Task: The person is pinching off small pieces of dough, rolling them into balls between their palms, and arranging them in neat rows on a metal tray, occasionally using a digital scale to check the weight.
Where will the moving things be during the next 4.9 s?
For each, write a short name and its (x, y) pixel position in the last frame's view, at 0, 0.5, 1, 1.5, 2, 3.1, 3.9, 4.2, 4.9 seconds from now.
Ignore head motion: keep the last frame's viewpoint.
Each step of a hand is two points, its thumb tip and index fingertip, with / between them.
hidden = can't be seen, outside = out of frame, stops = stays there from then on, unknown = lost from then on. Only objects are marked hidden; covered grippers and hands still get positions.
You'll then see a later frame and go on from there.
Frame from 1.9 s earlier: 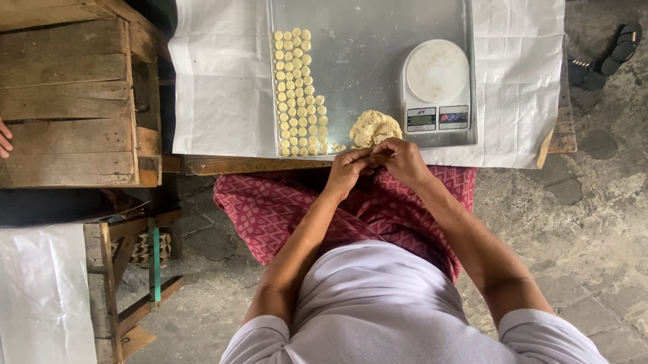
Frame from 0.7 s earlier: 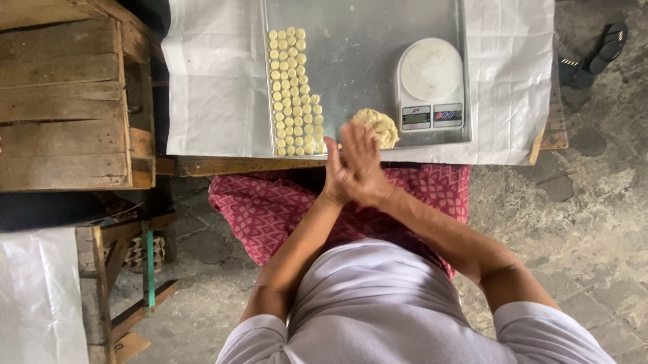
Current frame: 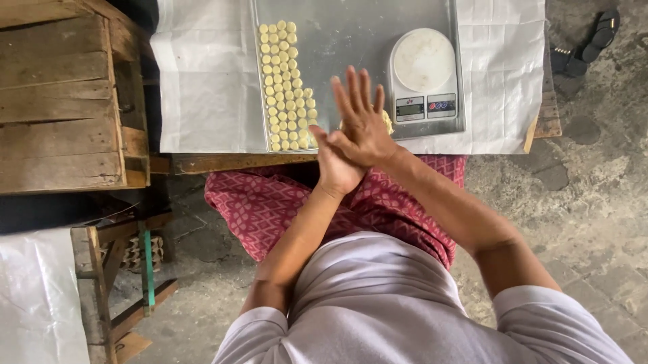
left hand: (306, 128)/(357, 101) (298, 129)/(355, 113) (317, 211)/(317, 135) (313, 207)/(302, 143) (319, 188)/(324, 129) (318, 201)/(311, 142) (314, 210)/(306, 140) (307, 142)/(342, 98) (309, 185)/(325, 121)
right hand: (330, 140)/(336, 81) (332, 168)/(340, 114) (318, 183)/(320, 126) (329, 170)/(326, 113) (326, 164)/(326, 101) (332, 196)/(327, 131) (330, 195)/(326, 128) (321, 234)/(303, 169) (334, 204)/(326, 144)

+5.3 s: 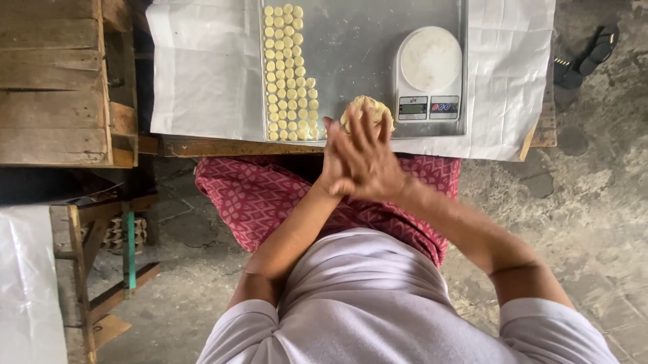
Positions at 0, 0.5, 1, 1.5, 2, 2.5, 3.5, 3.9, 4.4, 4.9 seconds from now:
left hand: (307, 177)/(334, 102) (330, 131)/(379, 115) (317, 122)/(370, 109) (335, 121)/(368, 113) (373, 134)/(374, 124) (373, 141)/(379, 142) (377, 142)/(381, 145) (380, 148)/(378, 148) (377, 142)/(378, 139) (374, 140)/(378, 144)
right hand: (333, 190)/(333, 126) (321, 198)/(325, 135) (348, 165)/(347, 146) (368, 144)/(370, 146) (378, 137)/(372, 134) (377, 139)/(375, 137) (384, 140)/(378, 140) (384, 142)/(379, 146) (376, 143)/(374, 143) (377, 144)/(375, 147)

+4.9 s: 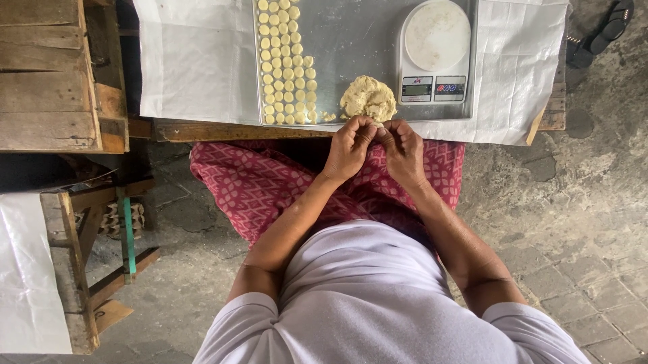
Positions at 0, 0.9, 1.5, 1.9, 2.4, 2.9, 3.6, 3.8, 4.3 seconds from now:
small dough piece: (379, 125) (377, 124) (359, 116) (332, 70) (318, 45) (310, 47) stops
left hand: (376, 125)/(380, 129) (375, 123)/(379, 119) (364, 131)/(354, 119) (353, 121)/(357, 119) (348, 123)/(354, 121) (350, 122)/(354, 120) stops
right hand: (379, 128)/(377, 131) (378, 128)/(377, 131) (363, 117)/(362, 122) (342, 72)/(341, 75) (330, 45)/(328, 46) (319, 46)/(325, 48) (369, 113)/(372, 104) (365, 117)/(372, 103) (376, 116)/(382, 110)

